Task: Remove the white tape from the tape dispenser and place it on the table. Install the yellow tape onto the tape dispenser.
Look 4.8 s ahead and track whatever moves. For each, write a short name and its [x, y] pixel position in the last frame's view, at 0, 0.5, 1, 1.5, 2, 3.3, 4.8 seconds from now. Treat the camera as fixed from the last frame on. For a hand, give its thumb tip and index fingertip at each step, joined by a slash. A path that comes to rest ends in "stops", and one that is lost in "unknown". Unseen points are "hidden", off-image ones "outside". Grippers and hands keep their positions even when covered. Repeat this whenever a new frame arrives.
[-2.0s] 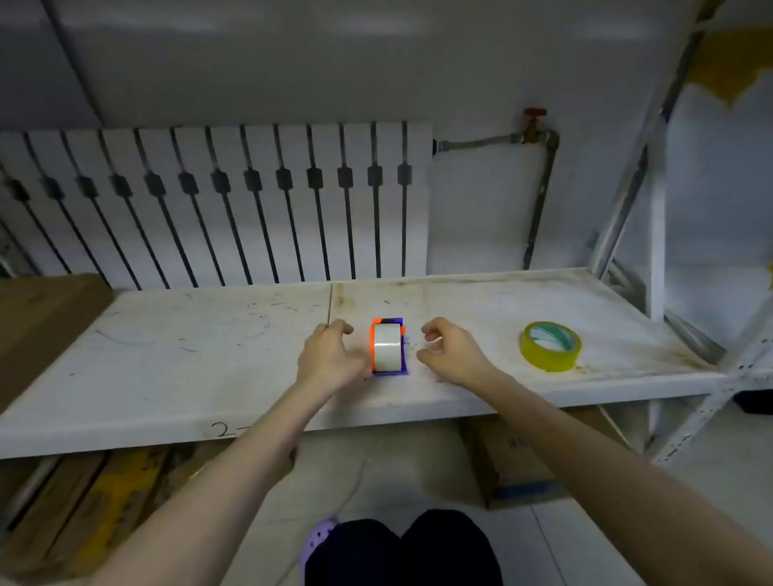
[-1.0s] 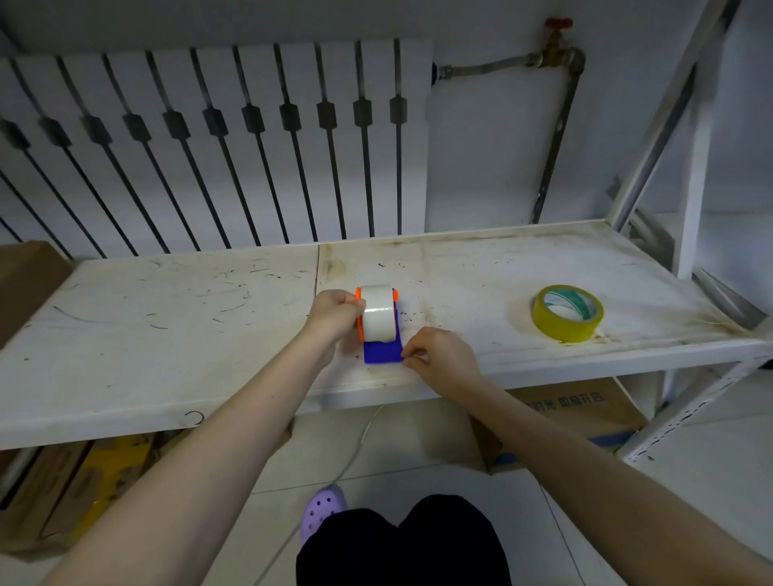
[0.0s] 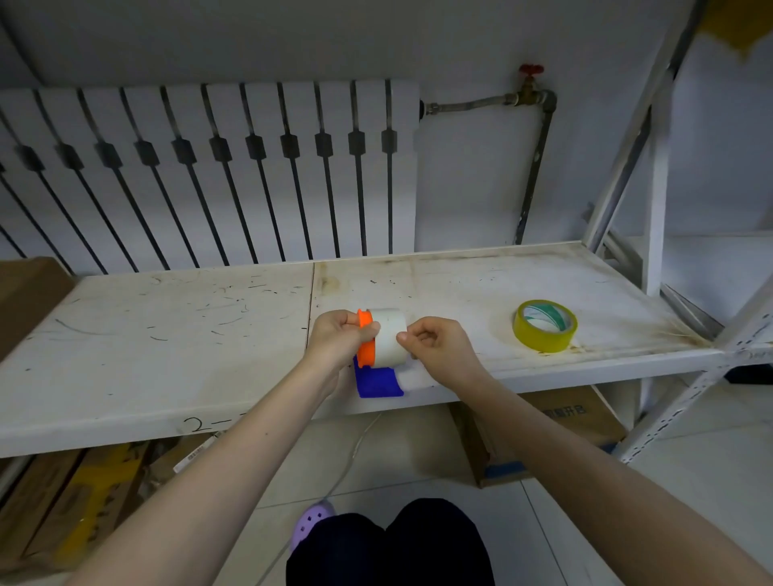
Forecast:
orange and blue tape dispenser: [373, 356] [382, 354] [379, 349] [418, 341] [438, 332] [402, 331] [376, 335]
white tape roll: [389, 337] [399, 336] [419, 332] [537, 283] [607, 313] [606, 320] [606, 320]
yellow tape roll: [545, 326] [545, 326] [545, 326] [545, 326] [545, 326] [475, 308] [403, 326]
left hand: [376, 321]/[369, 324] [376, 321]/[374, 326] [370, 321]/[368, 324] [414, 309]/[414, 308] [434, 301]/[433, 298] [389, 311]/[388, 307] [366, 316]/[368, 313]
right hand: [399, 331]/[402, 337] [410, 333]/[413, 342] [434, 330]/[434, 335] [550, 304]/[545, 294] [603, 338]/[613, 322] [497, 297]/[489, 309] [416, 318]/[410, 307]

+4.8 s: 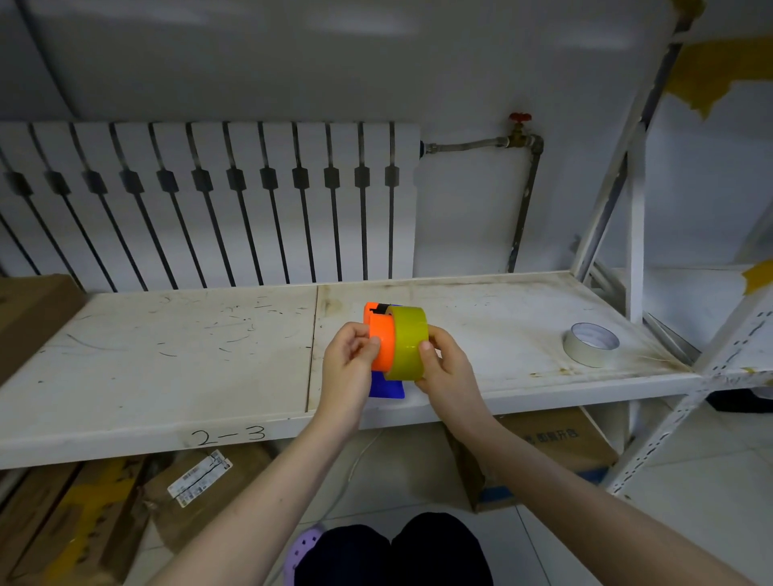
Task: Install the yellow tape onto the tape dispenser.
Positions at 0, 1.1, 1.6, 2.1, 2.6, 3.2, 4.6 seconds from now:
orange and blue tape dispenser: [382, 352] [381, 366] [394, 373] [388, 356] [409, 359] [412, 376] [404, 386]
yellow tape roll: [407, 343] [398, 349] [405, 356] [395, 357] [395, 350] [398, 365] [390, 375]
left hand: [373, 334]/[374, 332] [399, 337]/[388, 333] [405, 352]/[398, 346] [387, 378]/[387, 358] [411, 358]/[380, 357] [406, 383]/[390, 339] [380, 361]/[383, 362]
right hand: [419, 337]/[413, 326] [431, 354]/[427, 337] [413, 349]/[412, 333] [386, 360]/[407, 335] [438, 394]/[409, 371] [429, 364]/[419, 367] [395, 348]/[385, 334]

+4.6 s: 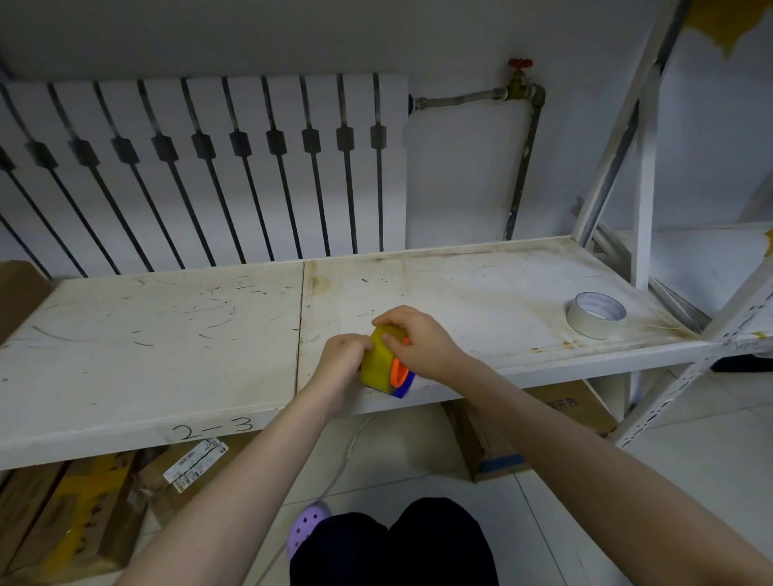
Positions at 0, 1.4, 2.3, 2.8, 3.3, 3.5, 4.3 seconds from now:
orange and blue tape dispenser: [397, 371] [403, 368] [405, 362] [402, 367] [405, 359] stops
left hand: [370, 345]/[375, 346] [371, 354]/[373, 364] [375, 386]/[388, 377] [381, 350]/[378, 352] [378, 343]/[379, 344] [372, 353]/[374, 351] [378, 332]/[381, 336]
right hand: [386, 330]/[375, 315] [392, 343]/[403, 317] [381, 365]/[402, 318] [385, 359]/[396, 340] [381, 375]/[395, 322] [379, 376]/[394, 326] [376, 379]/[386, 324]

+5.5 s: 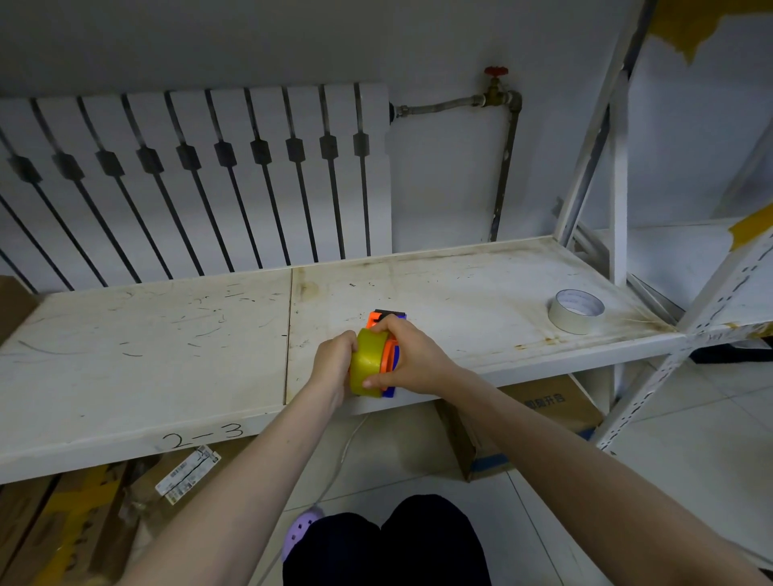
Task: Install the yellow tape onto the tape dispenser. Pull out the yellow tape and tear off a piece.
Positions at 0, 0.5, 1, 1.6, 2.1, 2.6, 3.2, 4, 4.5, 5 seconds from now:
orange and blue tape dispenser: [388, 354] [389, 354] [388, 354] [387, 354] [385, 355] [389, 354] [354, 340] [362, 337] stops
yellow tape roll: [370, 361] [370, 360] [370, 360] [369, 361] [367, 363] [371, 360] [376, 358] [387, 357] stops
left hand: [359, 350]/[362, 349] [363, 335]/[364, 341] [361, 357]/[363, 355] [361, 351]/[364, 346] [358, 348]/[361, 353] [366, 378]/[380, 358] [364, 376]/[361, 375] [377, 374]/[381, 353] [377, 371]/[384, 358] [374, 375]/[379, 363]
right hand: [362, 381]/[372, 328] [363, 378]/[374, 326] [362, 382]/[372, 329] [361, 384]/[371, 329] [360, 387]/[371, 331] [364, 377]/[373, 327] [369, 347]/[370, 339] [395, 350]/[389, 335] [393, 358]/[386, 349] [392, 356]/[384, 334]

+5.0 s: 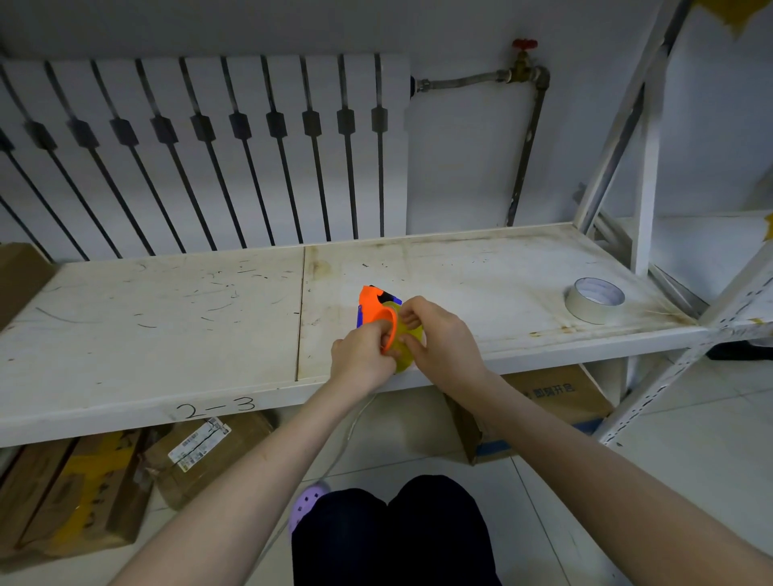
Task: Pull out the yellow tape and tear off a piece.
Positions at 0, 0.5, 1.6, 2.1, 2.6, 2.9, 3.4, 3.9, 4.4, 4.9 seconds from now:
yellow tape roll: [403, 338] [402, 338] [411, 331] [408, 325] [405, 321] [403, 320] [402, 319] [400, 337] stops
left hand: [387, 355]/[393, 344] [387, 355]/[394, 339] [405, 352]/[407, 343] [404, 354]/[400, 341] [405, 359]/[404, 346] [404, 356]/[404, 340] [398, 359]/[401, 339] [393, 354]/[391, 347] [390, 357]/[390, 349] [383, 360]/[381, 356]
right hand: [406, 337]/[399, 314] [407, 334]/[404, 307] [411, 335]/[418, 295] [411, 332]/[417, 299] [405, 332]/[410, 305] [403, 330]/[408, 303] [395, 332]/[401, 305] [412, 327]/[405, 314] [406, 333]/[404, 322] [403, 334]/[403, 330]

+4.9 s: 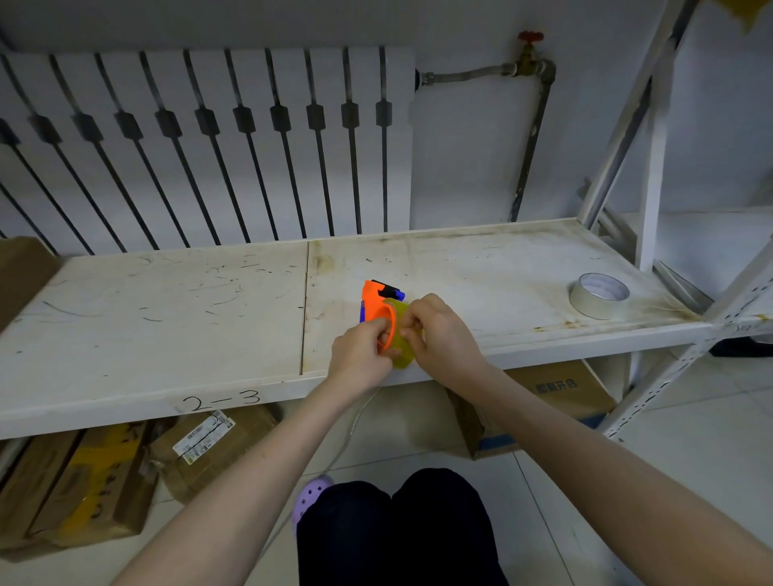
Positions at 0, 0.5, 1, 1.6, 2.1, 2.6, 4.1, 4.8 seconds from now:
orange and blue tape dispenser: [379, 313] [380, 313] [379, 319] [379, 326] [372, 331] [382, 341] [368, 337] [349, 349]
yellow tape roll: [401, 335] [403, 335] [394, 336] [391, 332] [388, 338] [367, 333] [345, 325] [328, 335]
left hand: [387, 354]/[386, 350] [391, 351]/[390, 347] [393, 333]/[378, 342] [407, 358]/[380, 326] [407, 367]/[381, 336] [393, 338]/[348, 313] [364, 332]/[349, 307] [350, 343]/[339, 321]
right hand: [408, 328]/[407, 324] [412, 317]/[414, 328] [410, 322]/[410, 332] [395, 296]/[398, 298] [405, 292]/[406, 295] [396, 302]/[396, 305] [429, 301]/[429, 308] [397, 253]/[392, 257]

